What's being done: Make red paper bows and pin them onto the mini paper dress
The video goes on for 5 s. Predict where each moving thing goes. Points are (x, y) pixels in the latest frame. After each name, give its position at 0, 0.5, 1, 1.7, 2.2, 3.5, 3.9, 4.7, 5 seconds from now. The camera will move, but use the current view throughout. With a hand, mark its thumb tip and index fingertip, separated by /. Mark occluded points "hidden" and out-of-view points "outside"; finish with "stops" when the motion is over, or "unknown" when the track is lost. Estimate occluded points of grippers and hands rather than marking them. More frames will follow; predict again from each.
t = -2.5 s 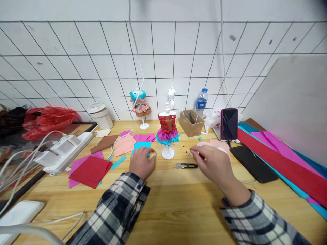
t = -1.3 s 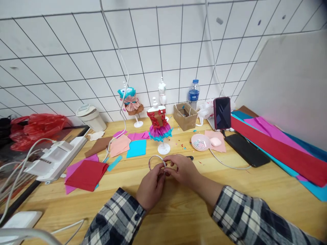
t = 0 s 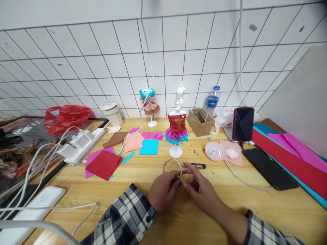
thin roll of double-sided tape: (173, 169) (173, 168) (170, 167) (171, 171) (170, 171) (161, 159) stops
left hand: (178, 182)/(184, 174) (179, 181)/(184, 177) (175, 175)/(173, 179) (176, 177)/(178, 178) (176, 179)/(179, 180) (178, 177)/(177, 179) (176, 180)/(175, 183) (178, 178)/(184, 175) (180, 178)/(182, 178)
right hand: (186, 184)/(184, 164) (187, 176)/(183, 172) (186, 170)/(185, 167) (184, 174)/(182, 174) (182, 176)/(181, 175) (182, 179)/(180, 178) (180, 183)/(178, 182) (185, 174)/(182, 174) (184, 176)/(183, 178)

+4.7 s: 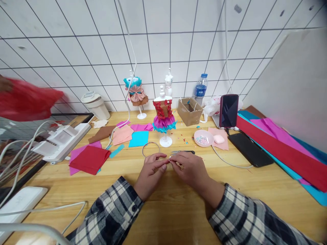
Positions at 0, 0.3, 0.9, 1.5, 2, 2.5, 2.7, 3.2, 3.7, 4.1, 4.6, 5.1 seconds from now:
small white strip of tape backing: (169, 157) (168, 159) (165, 161) (165, 162) (167, 167) (171, 163) (179, 157) (201, 138) hidden hidden hidden hidden
left hand: (166, 165)/(172, 162) (168, 165)/(171, 165) (163, 163)/(164, 165) (163, 163)/(164, 165) (165, 167)/(164, 170) (166, 167)/(168, 169) (167, 167)/(169, 169) (165, 166)/(169, 167) (166, 160)/(168, 161) stops
right hand: (173, 161)/(171, 162) (173, 163)/(172, 165) (169, 166)/(165, 165) (169, 166)/(165, 165) (170, 167)/(169, 169) (174, 160)/(177, 160) (179, 154)/(184, 156) (202, 131)/(198, 126) (194, 106)/(192, 103) (197, 110)/(193, 106) (170, 157)/(168, 154) (172, 155)/(171, 153)

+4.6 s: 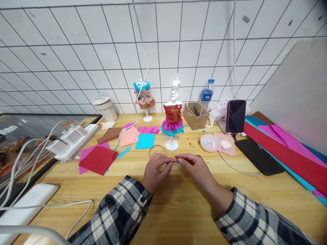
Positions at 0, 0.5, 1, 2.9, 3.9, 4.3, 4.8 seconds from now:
left hand: (172, 162)/(175, 162) (173, 164)/(177, 164) (175, 164)/(176, 165) (173, 162)/(177, 161) (176, 168)/(179, 167) stops
right hand: (178, 160)/(175, 157) (180, 158)/(178, 156) (177, 163)/(176, 164) (210, 146)/(209, 145) (182, 165)/(180, 165) (181, 167)/(179, 167) (180, 167)/(179, 168)

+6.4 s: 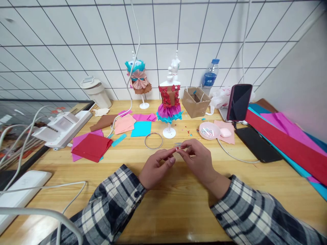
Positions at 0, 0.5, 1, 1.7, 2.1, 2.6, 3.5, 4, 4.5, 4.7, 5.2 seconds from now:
small white pearl bead: (177, 149) hidden hidden (172, 152) (172, 153) (171, 155) (177, 96) (177, 95) (177, 95) (176, 96) (175, 97)
left hand: (175, 159)/(179, 149) (173, 159)/(178, 148) (171, 154)/(173, 149) (172, 155)/(172, 156) (172, 158)/(174, 159) (172, 157)/(174, 159) (171, 126)/(170, 130) (172, 127)/(170, 133) (173, 128)/(171, 135) (172, 127)/(170, 135) (171, 127)/(168, 134)
right hand: (179, 150)/(180, 147) (181, 149)/(179, 149) (175, 152)/(172, 154) (175, 155)/(174, 152) (175, 158)/(173, 157) (175, 156)/(173, 156) (184, 93)/(179, 94) (184, 93)/(180, 93) (184, 93)/(180, 94) (183, 95)/(180, 94) (187, 93)/(187, 92)

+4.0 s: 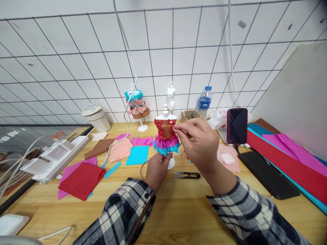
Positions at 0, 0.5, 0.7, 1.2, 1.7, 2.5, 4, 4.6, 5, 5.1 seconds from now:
thin roll of double-sided tape: (146, 170) (146, 170) (146, 170) (146, 170) (153, 173) (165, 180) (163, 190) (162, 189) (163, 192) (164, 193)
left hand: (171, 155)/(169, 161) (172, 155)/(170, 162) (171, 155)/(170, 163) (170, 154)/(167, 162) (164, 160)/(161, 157) (163, 190)/(162, 190) (170, 201)/(175, 200) (167, 199)/(169, 203) (166, 197)/(166, 202) (166, 198)/(166, 202)
right hand: (180, 129)/(176, 128) (180, 129)/(176, 129) (178, 131)/(175, 130) (182, 131)/(182, 128) (200, 148)/(203, 150) (171, 189)/(172, 177) (175, 196)/(170, 187) (175, 195)/(173, 187) (172, 195)/(168, 191) (173, 195)/(170, 194)

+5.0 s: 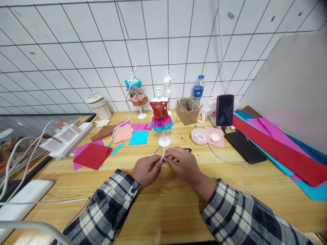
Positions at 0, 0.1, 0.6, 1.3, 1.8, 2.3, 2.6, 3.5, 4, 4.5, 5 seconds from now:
thin roll of double-sided tape: (159, 155) (160, 156) (161, 158) (145, 143) stops
left hand: (162, 162)/(163, 167) (162, 163)/(162, 167) (161, 160)/(161, 169) (149, 150)/(150, 147) (167, 161)/(166, 164) (163, 158)/(168, 158) (164, 161)/(168, 162) (162, 161)/(164, 164) (163, 160)/(165, 163) (164, 163)/(166, 165) (163, 163)/(166, 166)
right hand: (167, 159)/(164, 157) (168, 160)/(165, 159) (166, 159)/(165, 160) (172, 153)/(170, 155) (168, 159)/(167, 161) (170, 157)/(167, 156) (168, 159)/(167, 159) (165, 162)/(162, 162) (167, 162)/(164, 160) (167, 161)/(166, 162) (167, 162)/(165, 163)

